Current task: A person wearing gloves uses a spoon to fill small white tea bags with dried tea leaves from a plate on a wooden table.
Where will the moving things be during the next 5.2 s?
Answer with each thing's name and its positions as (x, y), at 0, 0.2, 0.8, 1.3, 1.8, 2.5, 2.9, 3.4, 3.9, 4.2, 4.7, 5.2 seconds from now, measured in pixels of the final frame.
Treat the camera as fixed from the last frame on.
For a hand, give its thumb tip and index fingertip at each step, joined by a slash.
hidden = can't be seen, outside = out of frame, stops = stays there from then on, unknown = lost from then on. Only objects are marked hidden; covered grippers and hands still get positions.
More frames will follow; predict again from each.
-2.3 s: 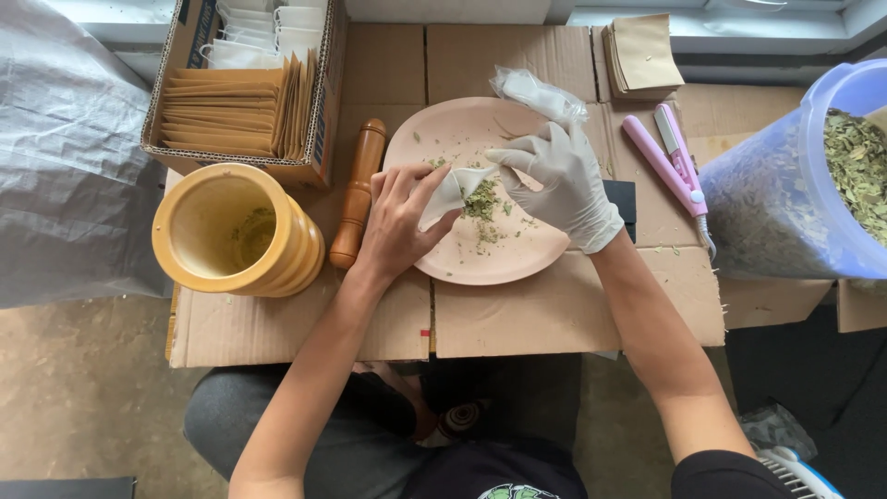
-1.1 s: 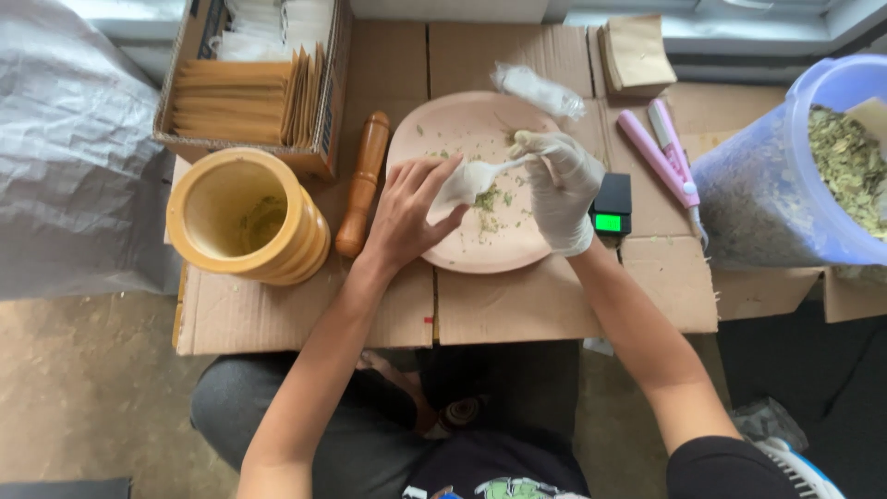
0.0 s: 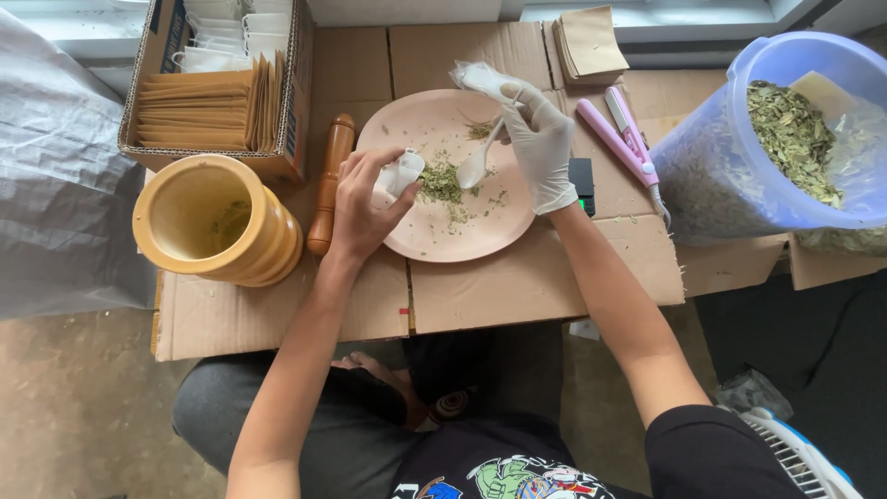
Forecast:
small white tea bag: (398, 175) (398, 176) (400, 181) (415, 181) (420, 180) (396, 170) (399, 177) (407, 186) (409, 183) (414, 182) (400, 182) (396, 188)
white plastic spoon: (486, 144) (488, 143) (463, 158) (461, 157) (458, 155) (466, 149) (468, 138) (464, 140) (461, 150) (458, 163) (468, 143) (489, 124)
left hand: (417, 183)/(403, 155) (417, 185)/(401, 149) (419, 189)/(406, 155) (430, 198)/(416, 159) (427, 198)/(413, 158) (413, 181)/(392, 144) (420, 187)/(403, 149) (424, 194)/(413, 155) (423, 196)/(415, 154) (420, 195)/(416, 154) stops
right hand: (502, 102)/(501, 87) (514, 101)/(514, 87) (483, 122)/(481, 122) (476, 126)/(476, 126) (465, 132)/(469, 132) (485, 113)/(486, 118) (503, 99)/(497, 104) (496, 103)/(490, 107) (481, 126)/(483, 128) (464, 151)/(468, 149) (520, 122)/(508, 125) (520, 94)/(516, 90)

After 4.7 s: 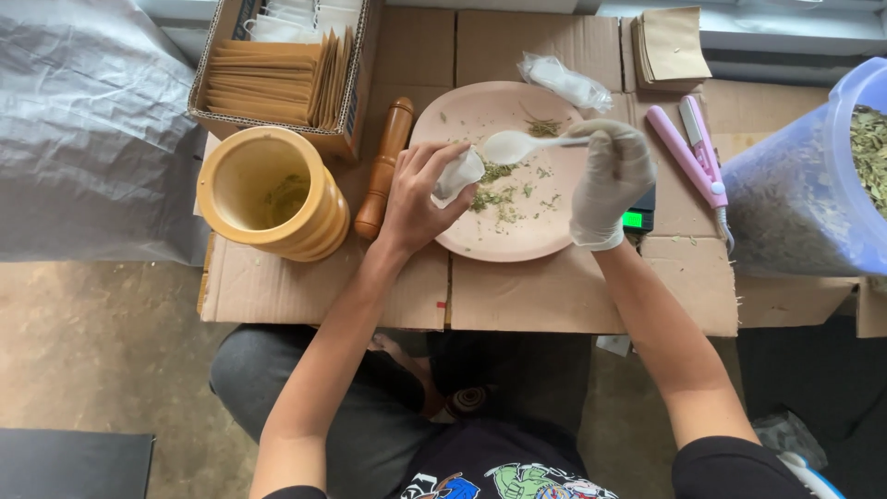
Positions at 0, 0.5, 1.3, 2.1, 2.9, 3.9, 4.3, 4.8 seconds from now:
white plastic spoon: (538, 143) (557, 124) (564, 128) (513, 159) (531, 138) (515, 143) (516, 149) (516, 159)
right hand: (599, 128)/(582, 129) (596, 95)/(593, 91) (606, 88)/(602, 88) (541, 119)/(539, 114) (567, 102)/(561, 103) (551, 108)/(546, 110) (550, 115)/(549, 111) (539, 134)/(545, 129)

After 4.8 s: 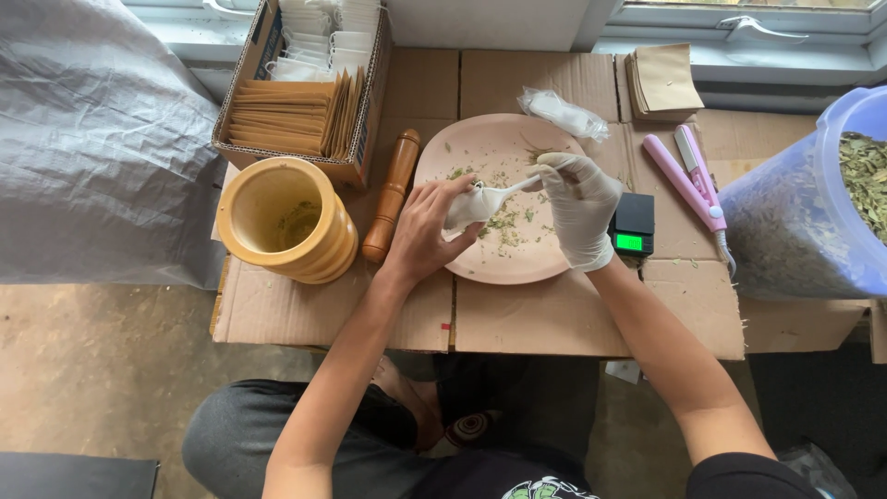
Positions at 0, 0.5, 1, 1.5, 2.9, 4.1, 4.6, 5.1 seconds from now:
right hand: (537, 164)/(542, 159) (540, 169)/(542, 165) (544, 166)/(547, 162) (561, 165)/(559, 164) (551, 185)/(540, 175) (564, 169)/(544, 173) (560, 164)/(542, 171) (552, 165)/(541, 176)

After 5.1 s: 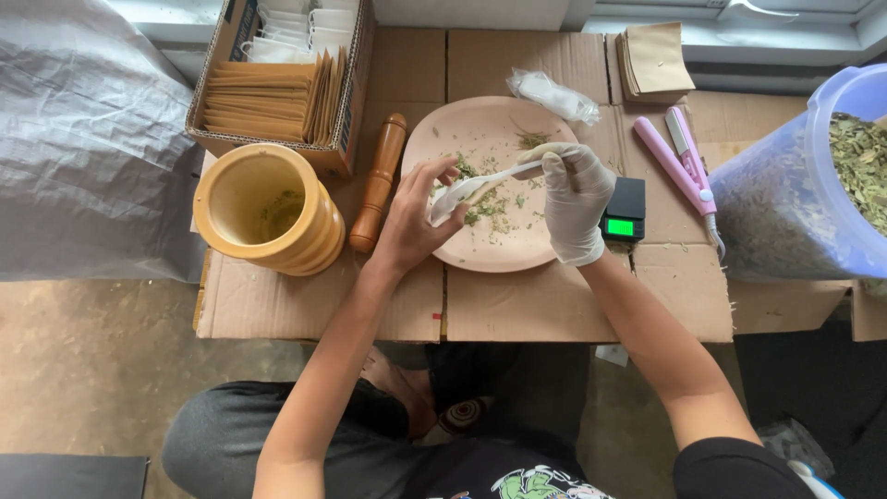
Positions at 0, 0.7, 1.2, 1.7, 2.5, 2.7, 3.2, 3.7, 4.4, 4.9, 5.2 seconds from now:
small white tea bag: (445, 204) (447, 196) (431, 187) (430, 182) (473, 142) (480, 152) (474, 151) (457, 125) (453, 122) (456, 127) (462, 132)
white plastic spoon: (502, 175) (515, 159) (509, 147) (501, 154) (567, 105) (558, 112) (534, 133) (522, 123) (496, 149) (519, 132) (525, 125)
left hand: (466, 205)/(457, 158) (460, 215)/(458, 172) (460, 200)/(435, 176) (453, 195)/(428, 170) (497, 156)/(477, 125) (506, 170)/(486, 133) (500, 168)/(483, 130) (479, 133)/(458, 109) (476, 130)/(452, 103) (477, 134)/(456, 110) (481, 142)/(464, 116)
right hand: (545, 148)/(533, 159) (578, 131)/(559, 142) (543, 115)/(536, 122) (532, 115)/(524, 131) (624, 62)/(611, 79) (608, 70)/(602, 80) (556, 118)/(566, 121) (554, 104)/(556, 116) (527, 117)/(527, 131) (559, 96)/(555, 115) (569, 92)/(565, 109)

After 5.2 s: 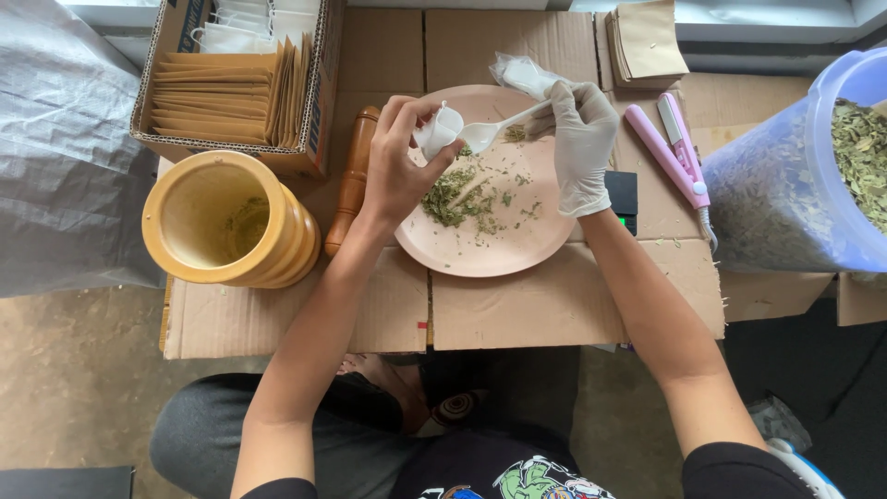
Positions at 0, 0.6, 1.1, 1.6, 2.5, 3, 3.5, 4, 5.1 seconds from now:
small white tea bag: (439, 132) (434, 130) (444, 144) (448, 148) (467, 161) (472, 163) (446, 140) (449, 135) (442, 130)
white plastic spoon: (509, 121) (520, 114) (527, 112) (519, 115) (522, 133) (527, 139) (540, 125) (540, 165) (483, 162)
left hand: (461, 142)/(441, 114) (457, 143)/(434, 109) (464, 155)/(448, 122) (470, 164)/(459, 122) (478, 177)/(482, 130) (482, 180)/(486, 135) (468, 151)/(455, 114) (464, 147)/(452, 114) (461, 139)/(445, 107)
right hand: (555, 83)/(551, 103) (572, 79)/(564, 92) (584, 80)/(574, 91) (571, 85)/(564, 94) (537, 115)/(532, 111) (547, 119)/(539, 119) (578, 89)/(574, 88) (549, 112)/(545, 124) (499, 126)/(497, 135)

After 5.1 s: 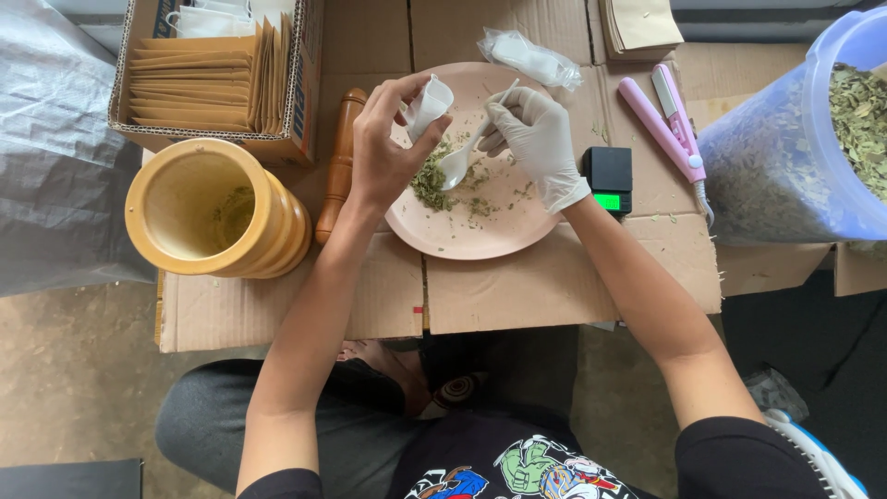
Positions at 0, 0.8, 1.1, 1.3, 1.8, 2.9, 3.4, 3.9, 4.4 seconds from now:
small white tea bag: (428, 108) (445, 128) (446, 129) (439, 127) (440, 126) (460, 146) (464, 149) stops
white plastic spoon: (473, 141) (511, 107) (510, 108) (510, 113) (525, 102) (509, 112) (511, 121) (509, 128) (507, 135)
left hand: (448, 117)/(431, 83) (465, 143)/(453, 103) (467, 143)/(454, 105) (460, 140)/(445, 102) (462, 143)/(448, 102) (476, 163)/(474, 115) (476, 166)/(479, 112) stops
right hand: (488, 103)/(486, 112) (541, 63)/(535, 76) (539, 64)/(532, 78) (540, 65)/(533, 78) (561, 54)/(550, 64) (526, 83)/(530, 77) (515, 92)/(527, 96) (522, 99)/(528, 103) (496, 124)/(512, 133)

